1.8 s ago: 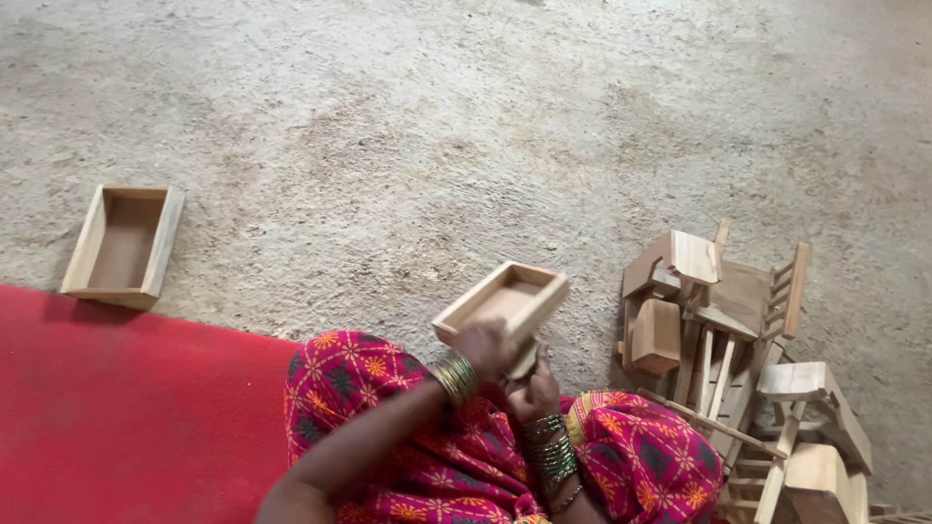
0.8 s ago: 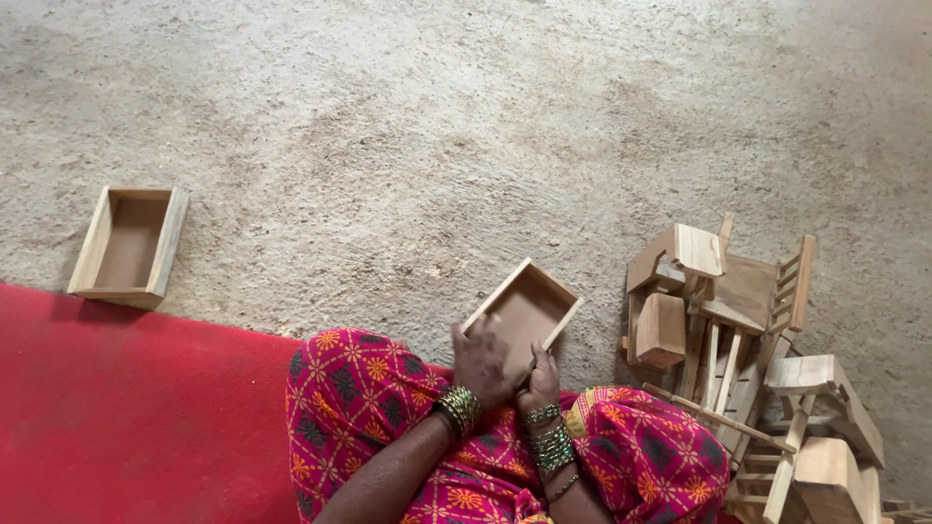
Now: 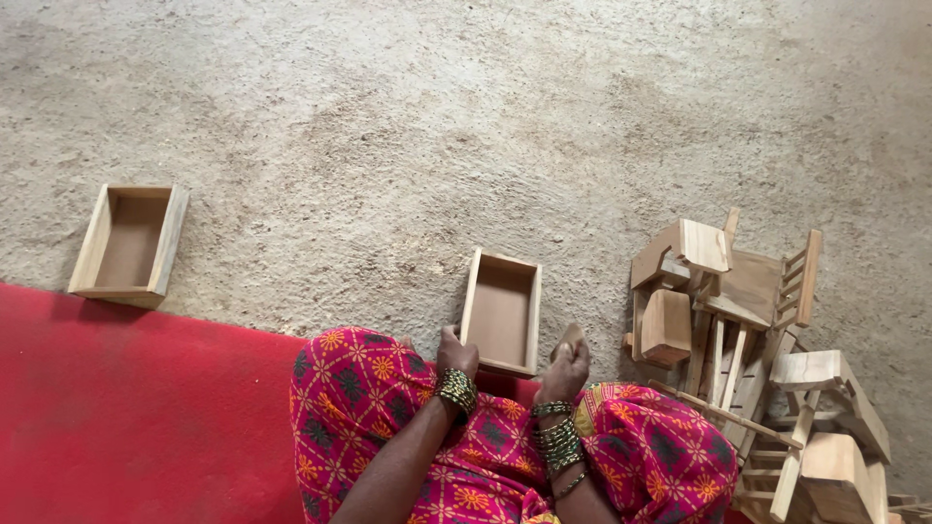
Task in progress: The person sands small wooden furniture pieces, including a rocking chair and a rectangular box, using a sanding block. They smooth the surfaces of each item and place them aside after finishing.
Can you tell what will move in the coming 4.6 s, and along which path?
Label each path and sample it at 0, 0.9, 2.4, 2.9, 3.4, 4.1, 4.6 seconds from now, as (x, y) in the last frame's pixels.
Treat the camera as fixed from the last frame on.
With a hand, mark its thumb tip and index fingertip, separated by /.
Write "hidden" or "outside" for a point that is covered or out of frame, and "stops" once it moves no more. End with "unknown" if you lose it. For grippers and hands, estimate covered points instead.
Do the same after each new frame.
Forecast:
shallow rectangular wooden box: (501, 313) (508, 313) (512, 314) (511, 306) (475, 318) (480, 318) (485, 318)
reddish sandpaper piece: (569, 341) (525, 311) (502, 324) (501, 316) (477, 287) (485, 276) (493, 278)
left hand: (468, 340)/(456, 325) (479, 326)/(461, 312) (480, 324)/(469, 317) (483, 326)/(483, 304) (502, 308)/(501, 266) (501, 314)/(503, 296) (511, 309)/(511, 270)
right hand: (570, 337)/(577, 329) (529, 322)/(543, 294) (542, 322)/(560, 304) (528, 317)/(547, 298) (503, 336)/(526, 305) (508, 334)/(533, 298) (508, 334)/(535, 296)

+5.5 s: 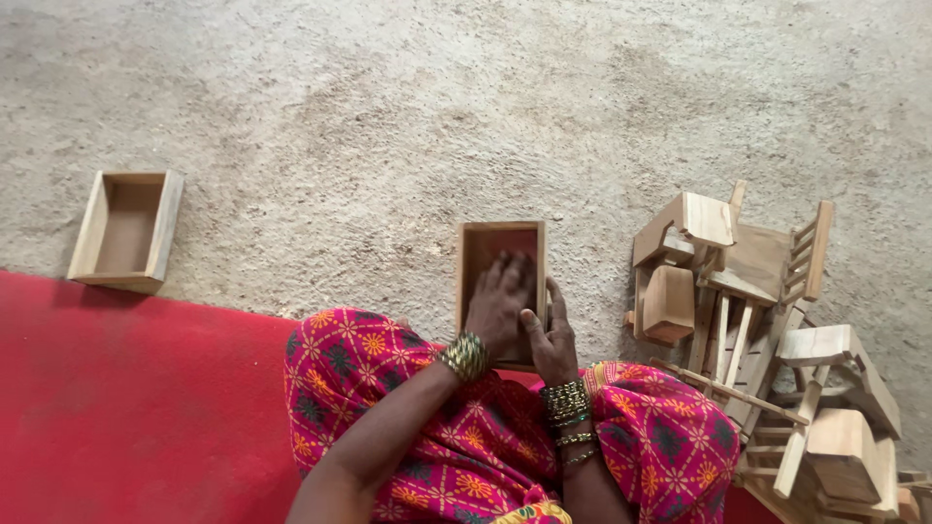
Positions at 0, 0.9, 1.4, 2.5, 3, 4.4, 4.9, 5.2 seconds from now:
shallow rectangular wooden box: (501, 294) (495, 292) (509, 287) (514, 284) (522, 292) (479, 309) (500, 301) (505, 299)
reddish sandpaper piece: (514, 255) (496, 255) (507, 298) hidden hidden hidden (481, 264) (496, 274)
left hand: (524, 306)/(531, 276) (521, 288)/(506, 244) (519, 331)/(511, 299) (496, 348)/(498, 345) (515, 351)/(513, 350) (505, 269)/(511, 268) (486, 259)/(496, 259) (440, 254)/(446, 249)
right hand: (526, 309)/(554, 274) (522, 310)/(544, 276) (530, 307)/(556, 275) (537, 303)/(563, 271) (552, 298)/(562, 282) (514, 323)/(533, 301) (525, 311)/(546, 296) (536, 306)/(553, 295)

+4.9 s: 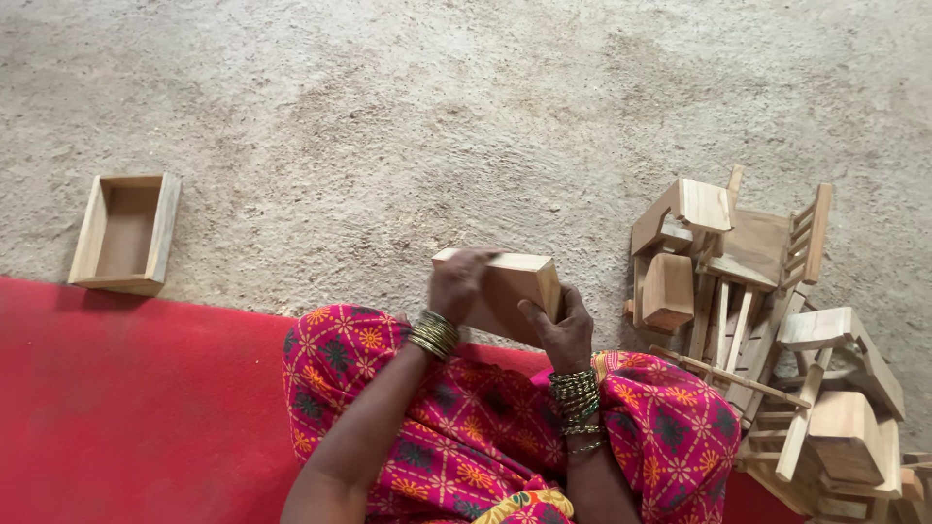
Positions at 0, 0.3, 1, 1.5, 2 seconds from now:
shallow rectangular wooden box: (499, 294) (506, 292) (542, 274) (525, 282) (513, 289)
reddish sandpaper piece: (481, 258) (495, 267) (532, 291) (560, 310) (523, 286)
left hand: (484, 253)/(495, 253) (440, 249)/(446, 244) (460, 259)/(465, 268) (557, 339)/(558, 333) (519, 306)/(525, 279)
right hand: (525, 303)/(546, 287) (536, 297)/(553, 287) (598, 294)/(591, 290) (601, 296)/(559, 299) (573, 294)/(555, 284)

